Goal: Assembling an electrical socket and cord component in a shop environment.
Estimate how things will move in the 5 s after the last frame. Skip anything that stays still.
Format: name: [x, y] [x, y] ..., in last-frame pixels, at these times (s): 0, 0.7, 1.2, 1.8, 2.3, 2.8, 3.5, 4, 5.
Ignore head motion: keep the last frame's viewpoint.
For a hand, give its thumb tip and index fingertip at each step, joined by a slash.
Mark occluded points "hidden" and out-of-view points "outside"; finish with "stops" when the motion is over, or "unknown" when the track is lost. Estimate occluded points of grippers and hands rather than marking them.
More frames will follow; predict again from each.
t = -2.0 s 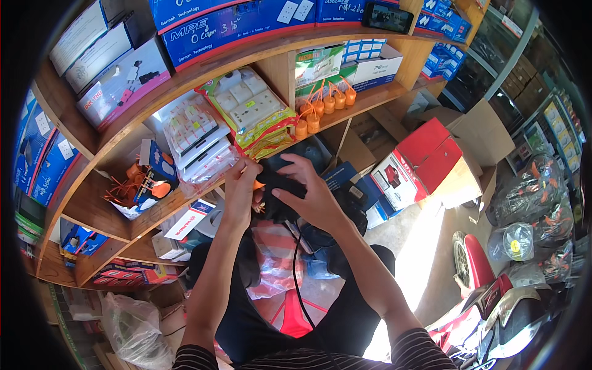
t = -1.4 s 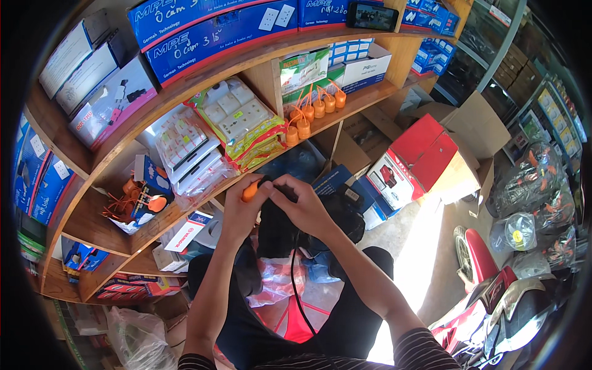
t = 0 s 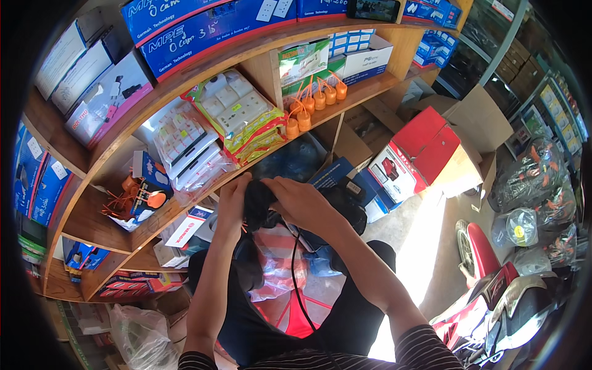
black cloth: [258, 203] [267, 188] [264, 212] [261, 228] [259, 197] [260, 208] [387, 137] [392, 137] [331, 182]
orange lamp socket with wires: hidden hidden [242, 235] [256, 207] [247, 192] [247, 209] [312, 112] stops
left hand: [243, 173]/[252, 180] [251, 167]/[251, 170] [263, 194]/[273, 194] [249, 183]/[252, 204] [241, 168]/[251, 174] [248, 190]/[257, 198] [317, 118]/[305, 106] [312, 118]/[314, 108] unknown
right hand: [269, 210]/[266, 181] [279, 187]/[283, 181] [288, 226]/[263, 206] [262, 224]/[269, 219] [260, 188]/[273, 184] [271, 211]/[270, 196] [404, 132]/[388, 129] [412, 127]/[399, 124] [345, 144]/[340, 156]

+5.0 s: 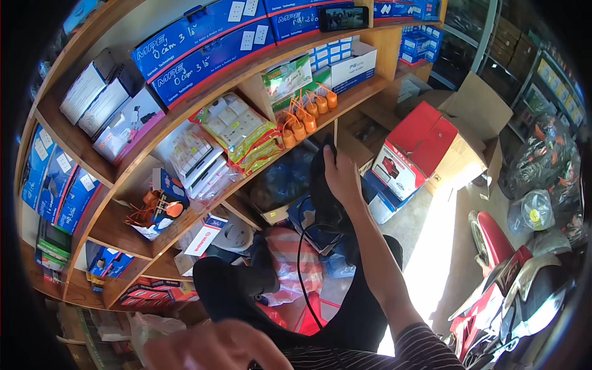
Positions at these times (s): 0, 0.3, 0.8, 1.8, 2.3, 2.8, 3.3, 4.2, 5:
black cloth: [323, 180] [326, 197] [294, 175] [277, 185] [286, 184] [290, 180] [268, 186] [285, 175] [293, 174]
orange lamp socket with wires: hidden hidden hidden hidden hidden [128, 200] [161, 191] [259, 168] [270, 171]
left hand: outside [239, 369]/[248, 358] [239, 355]/[243, 357] [147, 223]/[149, 221] [157, 193]/[151, 184] [121, 197]/[123, 193] [248, 161]/[257, 160] [264, 168]/[264, 174] [279, 174]/[274, 168]
right hand: [330, 145]/[330, 157] [327, 147]/[332, 167] [313, 162]/[312, 169] [298, 185]/[291, 179] [294, 188]/[302, 195] [294, 187]/[300, 190] [276, 201]/[267, 199] [281, 183]/[278, 178] [292, 169]/[288, 167]

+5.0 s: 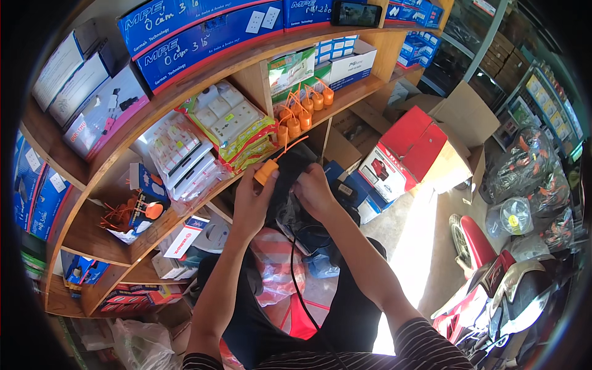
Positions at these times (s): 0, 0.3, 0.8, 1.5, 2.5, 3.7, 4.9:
black cloth: [290, 176] [290, 177] [308, 175] [280, 182] [311, 187] [331, 177] [286, 188]
orange lamp socket with wires: [266, 172] [266, 173] [262, 174] [253, 165] [254, 171] [258, 177] [269, 175]
left hand: [277, 176]/[270, 168] [277, 173]/[269, 165] [260, 168]/[270, 168] [250, 164]/[254, 157] [243, 160]/[261, 174] [251, 164]/[265, 176] [274, 175]/[269, 177]
right hand: [290, 170]/[286, 168] [287, 176]/[283, 174] [308, 167]/[303, 152] [282, 184]/[277, 169] [300, 189]/[297, 165] [317, 173]/[317, 151] [279, 175]/[270, 167]

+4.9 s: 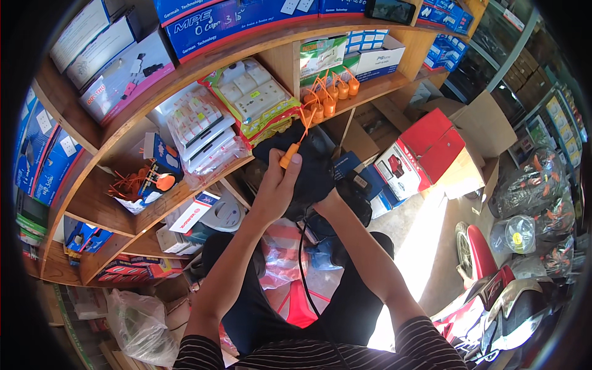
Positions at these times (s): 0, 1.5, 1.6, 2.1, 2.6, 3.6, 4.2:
black cloth: [305, 171] [311, 158] [309, 162] [317, 160] [315, 155] [312, 161] [318, 171]
orange lamp socket with wires: [290, 156] [284, 155] [286, 157] [291, 161] [277, 166] hidden [299, 185]
left hand: [296, 156]/[289, 158] [275, 144]/[288, 151] [273, 143]/[289, 156] [289, 145]/[291, 163] [273, 149]/[283, 172] [290, 150]/[295, 171] [302, 159]/[305, 175]
right hand: [299, 157]/[291, 149] [302, 151]/[296, 144] [301, 159]/[293, 150] [308, 151]/[306, 137] [300, 166]/[299, 148] [298, 159]/[300, 151] [311, 158]/[310, 152]

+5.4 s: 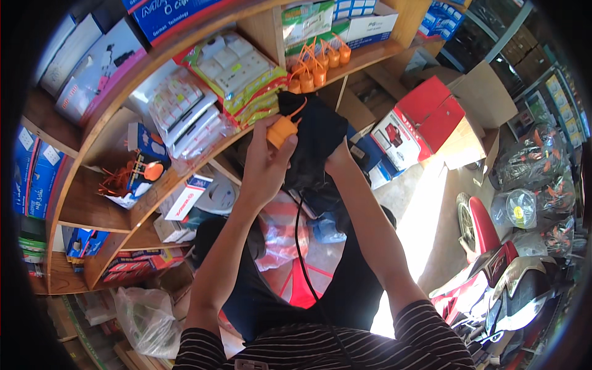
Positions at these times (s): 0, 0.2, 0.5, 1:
black cloth: [314, 139] [325, 128] [309, 134] [318, 127]
orange lamp socket with wires: [281, 132] [281, 131] [277, 138] [287, 145]
left hand: [293, 138]/[283, 122] [273, 126]/[286, 123] [260, 123]/[285, 129] [286, 133]/[285, 143]
right hand: [309, 113]/[300, 101] [328, 106]/[309, 100] [298, 131]/[285, 129] [322, 115]/[313, 101]

